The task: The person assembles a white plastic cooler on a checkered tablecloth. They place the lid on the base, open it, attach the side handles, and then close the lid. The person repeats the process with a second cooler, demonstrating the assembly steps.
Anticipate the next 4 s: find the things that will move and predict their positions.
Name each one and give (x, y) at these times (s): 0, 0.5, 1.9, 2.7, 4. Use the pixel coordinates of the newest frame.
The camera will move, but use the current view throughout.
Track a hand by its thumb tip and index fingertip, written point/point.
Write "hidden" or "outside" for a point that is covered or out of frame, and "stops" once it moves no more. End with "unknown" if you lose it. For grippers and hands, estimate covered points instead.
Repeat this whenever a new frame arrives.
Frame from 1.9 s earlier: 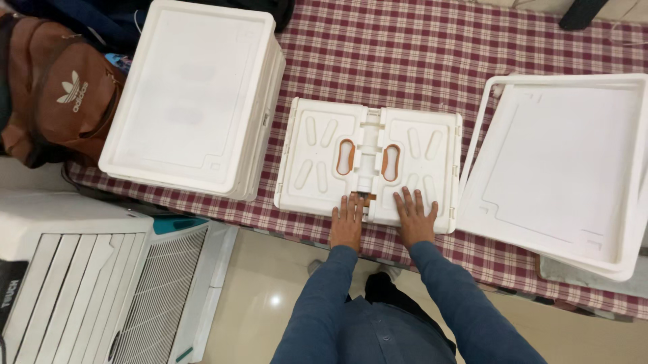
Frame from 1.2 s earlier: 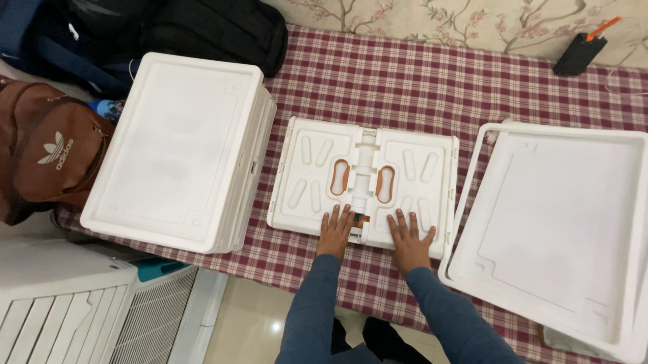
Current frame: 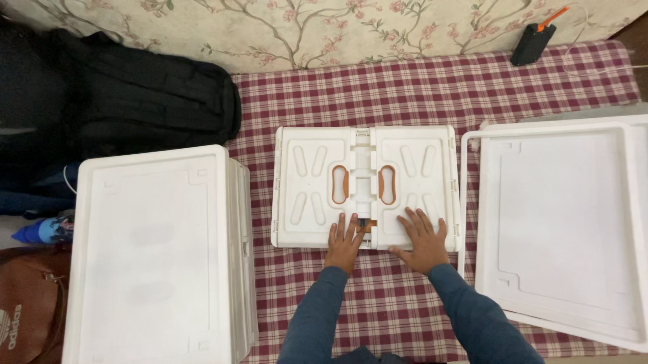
white folded crate with orange handles: (364, 186) (365, 186) (361, 217) (353, 231) (341, 242)
left hand: (348, 246)/(365, 225) (348, 248)/(360, 224) (397, 300)/(376, 293) (370, 321)/(344, 319) (377, 316)/(357, 334)
right hand: (394, 248)/(404, 213) (441, 215)/(456, 220) (414, 286)/(413, 282) (423, 274)/(414, 270) (414, 274)/(413, 266)

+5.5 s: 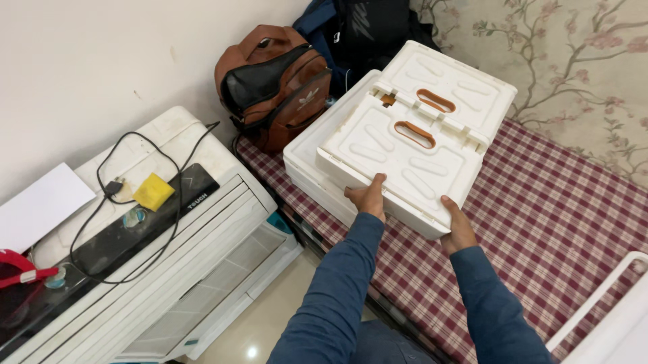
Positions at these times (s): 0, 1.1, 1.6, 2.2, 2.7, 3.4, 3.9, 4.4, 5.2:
white folded crate with orange handles: (422, 123) (387, 125) (387, 128) (383, 132) (383, 132) (381, 130) (383, 135) (382, 134) (370, 125)
left hand: (384, 175)/(350, 185) (332, 155)/(316, 170) (334, 161)/(310, 173) (330, 163)/(304, 174) (329, 167)/(302, 177) (329, 166)/(302, 174) (330, 170)/(305, 179) (339, 185)/(324, 194) (454, 294)/(442, 281)
right hand: (446, 198)/(439, 199) (384, 181)/(391, 199) (380, 183)/(397, 187) (378, 185)/(391, 186) (378, 185)/(393, 184) (379, 183)/(388, 185) (381, 187)/(389, 190) (409, 203)/(414, 210) outside/(543, 361)

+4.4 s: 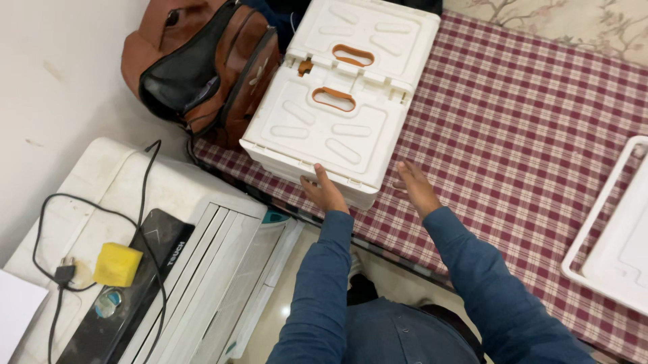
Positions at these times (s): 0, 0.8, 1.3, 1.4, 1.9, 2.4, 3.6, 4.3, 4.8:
white rectangular rim frame: (618, 227) (618, 227) (618, 227) (618, 227) (618, 227) outside outside (552, 175) (438, 170)
left hand: (317, 167)/(302, 177) (472, 245)/(454, 231) (593, 307)/(577, 289) (616, 318)/(597, 298) outside (647, 286)/(632, 270) (644, 316)/(612, 284) (519, 314)/(483, 284) (400, 337)/(376, 306)
right hand: (402, 164)/(406, 165) (589, 290)/(567, 276) outside outside outside outside outside (625, 245)/(616, 258) (496, 240)/(490, 248)

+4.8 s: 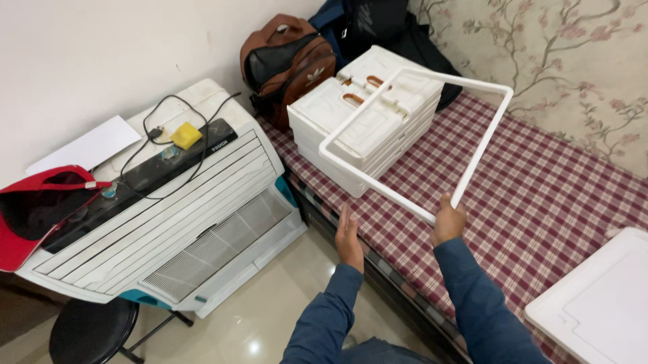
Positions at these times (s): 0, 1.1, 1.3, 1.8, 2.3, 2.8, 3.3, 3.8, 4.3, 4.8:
white rectangular rim frame: (420, 140) (370, 82) (366, 80) (369, 81) (366, 83) (369, 82) (367, 81) (370, 88) (376, 95) (376, 94)
left hand: (352, 217)/(345, 204) (339, 137)/(325, 135) (346, 133)/(327, 120) (333, 132)/(334, 118) (324, 124)/(324, 111) (328, 119)/(326, 112) (335, 110)/(331, 97) (348, 83)/(349, 67) (352, 73)/(357, 57) (347, 76)/(354, 61)
right hand: (447, 194)/(442, 201) (392, 124)/(387, 130) (385, 123)/(385, 128) (382, 134)/(391, 137) (381, 135)/(389, 136) (382, 132)/(388, 130) (390, 116)/(407, 112) (407, 98)/(426, 98) (418, 94)/(428, 96) (418, 93)/(429, 98)

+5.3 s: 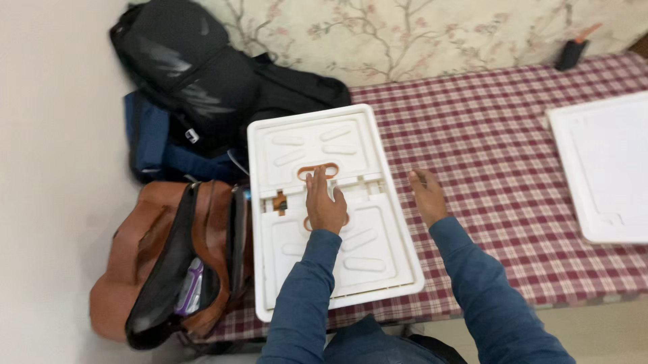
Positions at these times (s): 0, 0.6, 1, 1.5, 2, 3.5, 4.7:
white plastic lid: (607, 167) (607, 167) (607, 167) (607, 167) (609, 169) (533, 177) (417, 158)
left hand: (335, 189)/(322, 167) (555, 243)/(535, 220) (637, 277)/(618, 250) outside outside (622, 249)/(592, 244) (587, 353)/(552, 348)
right hand: (413, 173)/(414, 169) (595, 246)/(576, 244) outside outside outside outside outside/(625, 297)

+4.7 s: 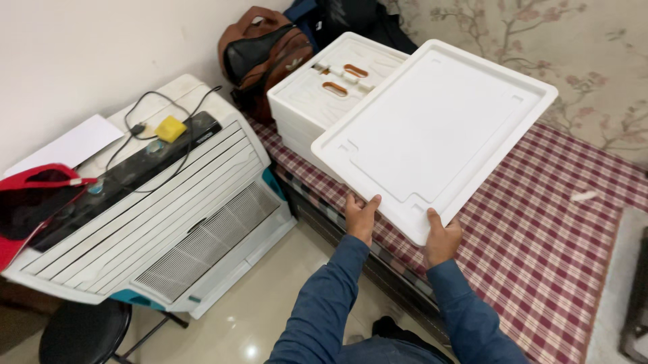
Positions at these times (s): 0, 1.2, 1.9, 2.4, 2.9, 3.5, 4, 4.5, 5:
white plastic lid: (435, 133) (356, 78) (344, 78) (342, 84) (344, 87) stops
left hand: (379, 197)/(368, 190) (321, 112)/(313, 108) (311, 101)/(300, 105) (312, 112)/(291, 115) (312, 118)/(296, 121) (315, 122)/(295, 114) (372, 119)/(369, 108) (408, 148)/(406, 141) (435, 185)/(438, 180)
right hand: (431, 210)/(433, 207) (375, 100)/(378, 97) (361, 91)/(364, 94) (356, 101)/(360, 104) (356, 109)/(362, 111) (363, 114)/(373, 121) (405, 124)/(404, 128) (463, 165)/(457, 168) (486, 225)/(481, 225)

